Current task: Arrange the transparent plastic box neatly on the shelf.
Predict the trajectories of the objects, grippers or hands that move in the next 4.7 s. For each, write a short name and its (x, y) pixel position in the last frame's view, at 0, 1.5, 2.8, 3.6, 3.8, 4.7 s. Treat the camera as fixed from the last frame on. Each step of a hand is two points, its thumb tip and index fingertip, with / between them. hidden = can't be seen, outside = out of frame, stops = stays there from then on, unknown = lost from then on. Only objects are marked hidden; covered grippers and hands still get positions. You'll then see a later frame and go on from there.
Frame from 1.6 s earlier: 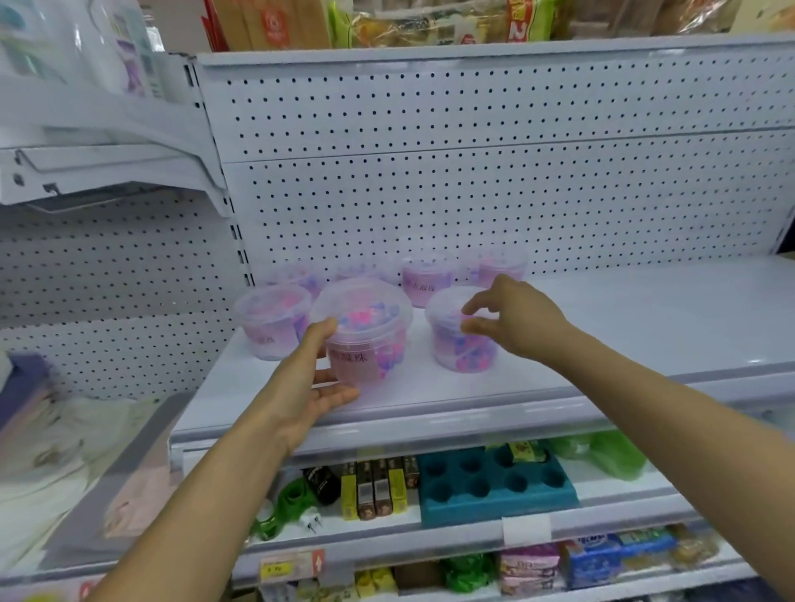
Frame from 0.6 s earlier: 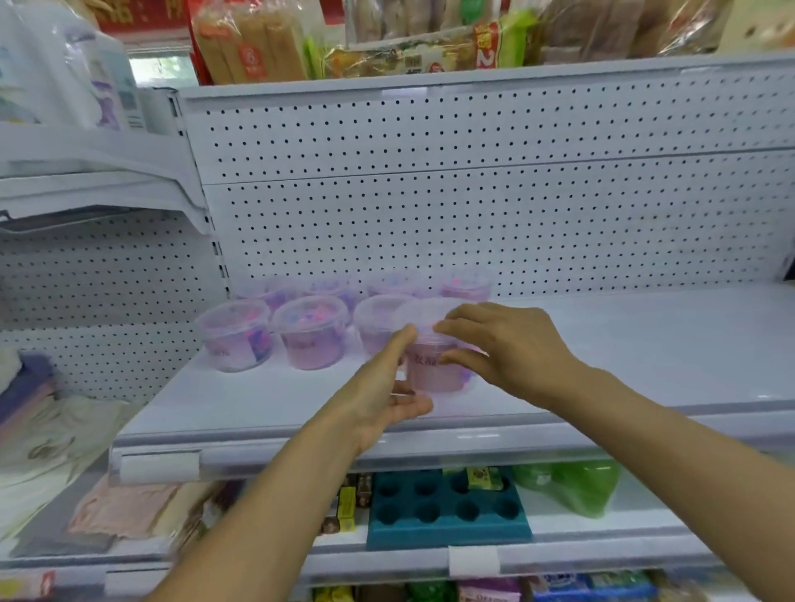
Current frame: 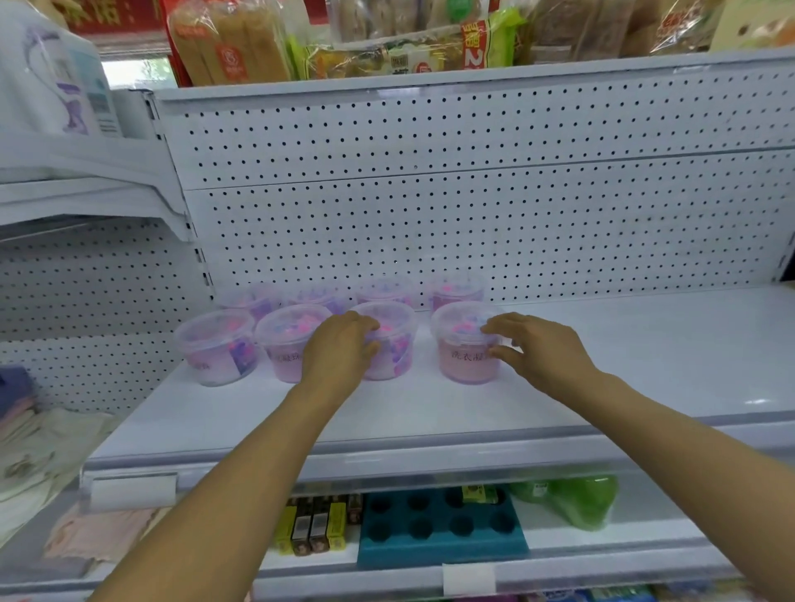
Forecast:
clear tub of pink and purple pods: (388, 339) hidden hidden hidden hidden (375, 329)
left hand: (375, 338)/(374, 321) outside outside outside outside outside
right hand: (489, 345)/(483, 325) outside outside outside outside outside

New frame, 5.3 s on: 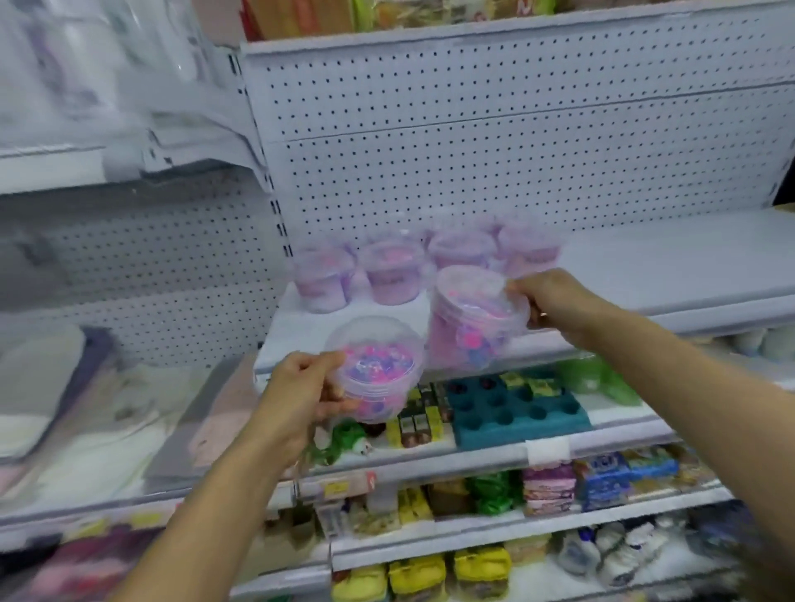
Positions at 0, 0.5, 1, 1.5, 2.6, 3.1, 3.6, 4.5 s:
clear tub of pink and purple pods: (473, 315) (351, 315) (326, 319) (324, 314) (326, 313) (325, 310) stops
clear tub of pink and purple pods: (374, 369) (266, 366) (241, 347) (247, 335) (404, 299) (397, 299) stops
left hand: (343, 356)/(339, 365) (217, 352)/(227, 361) (192, 333)/(201, 342) (195, 326)/(202, 334) (317, 308)/(315, 293) (329, 308)/(317, 288) (642, 372)/(599, 309) outside
right hand: (505, 296)/(518, 299) (350, 274)/(351, 285) (299, 320)/(318, 295) (328, 316)/(317, 290) (427, 283)/(441, 290) (430, 277)/(446, 291) (701, 387)/(722, 335) outside

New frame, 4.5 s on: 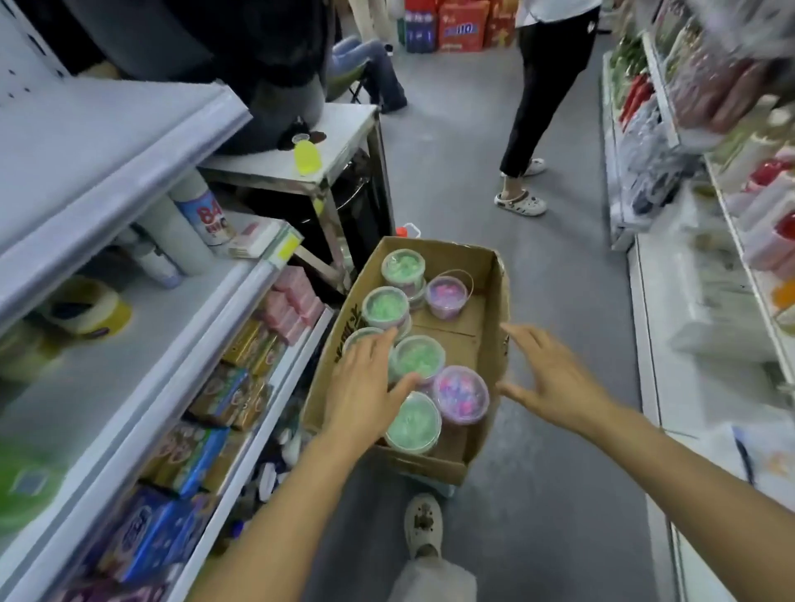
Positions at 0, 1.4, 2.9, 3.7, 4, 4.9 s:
clear tub of pink and purple pods: (460, 395) (473, 283) (377, 332) hidden hidden hidden
clear tub of pink and purple pods: (446, 295) (442, 287) (285, 418) hidden hidden hidden
left hand: (419, 371)/(394, 326) (439, 305)/(435, 307) (257, 433)/(267, 439) unknown
right hand: (494, 385)/(501, 326) (493, 276)/(498, 283) (417, 282)/(415, 294) unknown

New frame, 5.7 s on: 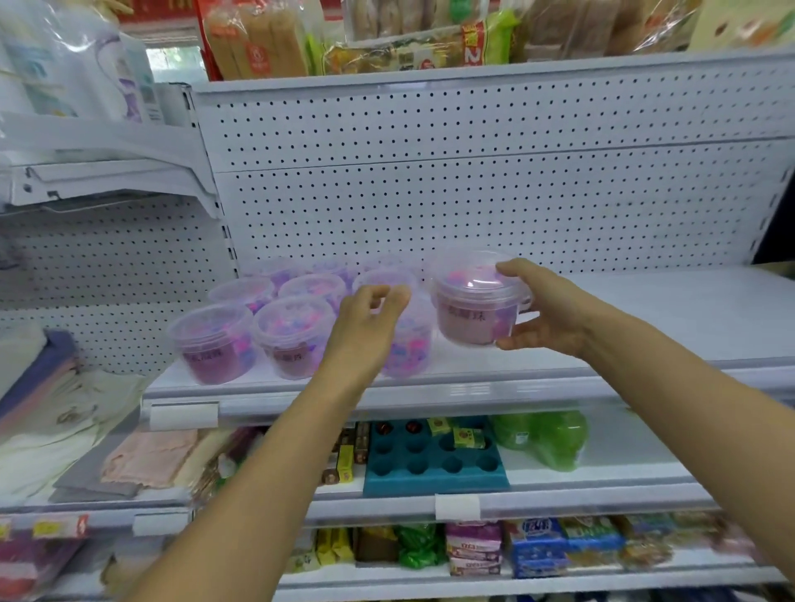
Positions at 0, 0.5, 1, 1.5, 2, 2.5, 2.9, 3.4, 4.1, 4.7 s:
clear tub of pink and purple pods: (478, 299) (476, 334) (465, 333) (476, 330) stops
left hand: (402, 285)/(396, 287) (407, 329)/(397, 311) (410, 327)/(396, 311) (423, 337)/(400, 303) (671, 477)/(650, 419) outside outside outside outside outside/(763, 387)
right hand: (493, 274)/(489, 289) (495, 302)/(497, 327) (451, 333)/(455, 310) (483, 351)/(483, 317) (743, 494)/(742, 452) outside outside outside outside outside

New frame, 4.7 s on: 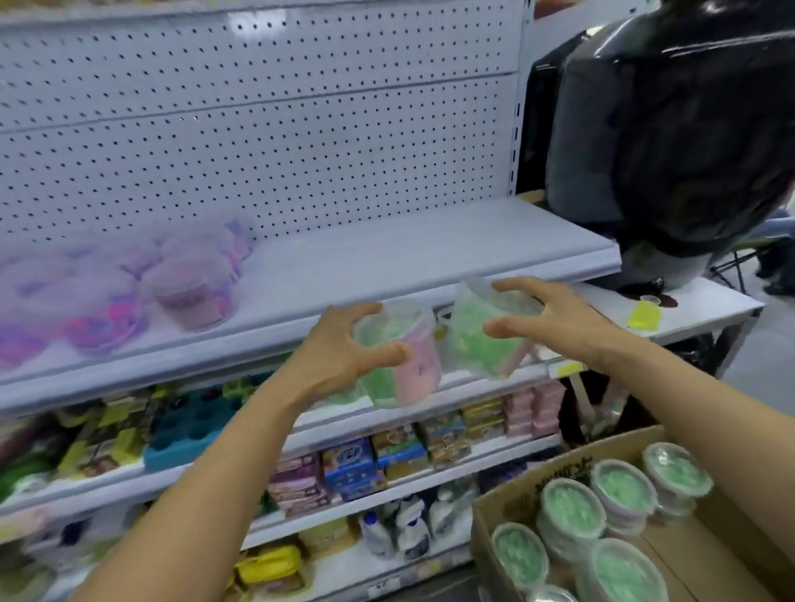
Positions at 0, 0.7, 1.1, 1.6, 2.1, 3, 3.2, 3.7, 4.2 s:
clear tub of green pods: (491, 329) (341, 243) (299, 227) (276, 210) (291, 219) (299, 230) (298, 230) (292, 225) (292, 225)
clear tub of green pods: (397, 354) (253, 214) (223, 194) (251, 190) (355, 203) (353, 221) (353, 220) (346, 211) (346, 211)
left hand: (412, 350)/(386, 302) (254, 195)/(232, 171) (217, 172)/(198, 155) (243, 173)/(232, 148) (305, 183)/(292, 162) (286, 214)/(290, 206) (287, 218)/(288, 202) (362, 242)/(342, 207) (532, 444)/(507, 399)
right hand: (486, 326)/(490, 282) (317, 241)/(352, 212) (291, 219)/(319, 204) (274, 128)/(286, 165) (358, 176)/(365, 198) (338, 199)/(360, 192) (342, 197)/(363, 191) (409, 233)/(420, 210) (585, 429)/(587, 396)

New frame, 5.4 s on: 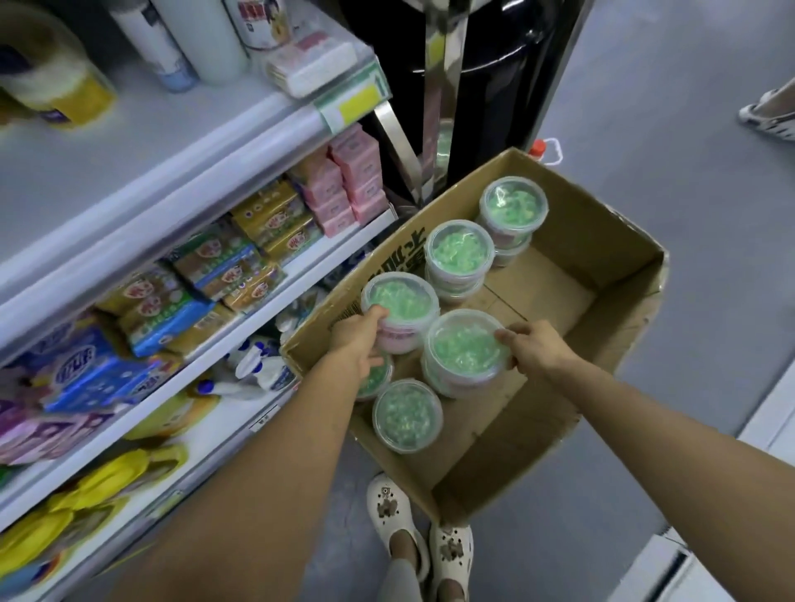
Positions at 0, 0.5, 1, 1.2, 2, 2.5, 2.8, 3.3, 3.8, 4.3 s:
clear tub of green pods: (465, 351) (432, 279) hidden hidden hidden outside outside outside stops
clear tub of green pods: (400, 310) (264, 328) hidden hidden hidden hidden hidden outside outside outside
left hand: (389, 309)/(387, 318) (214, 325)/(242, 332) unknown
right hand: (499, 329)/(496, 341) (481, 219)/(498, 249) unknown

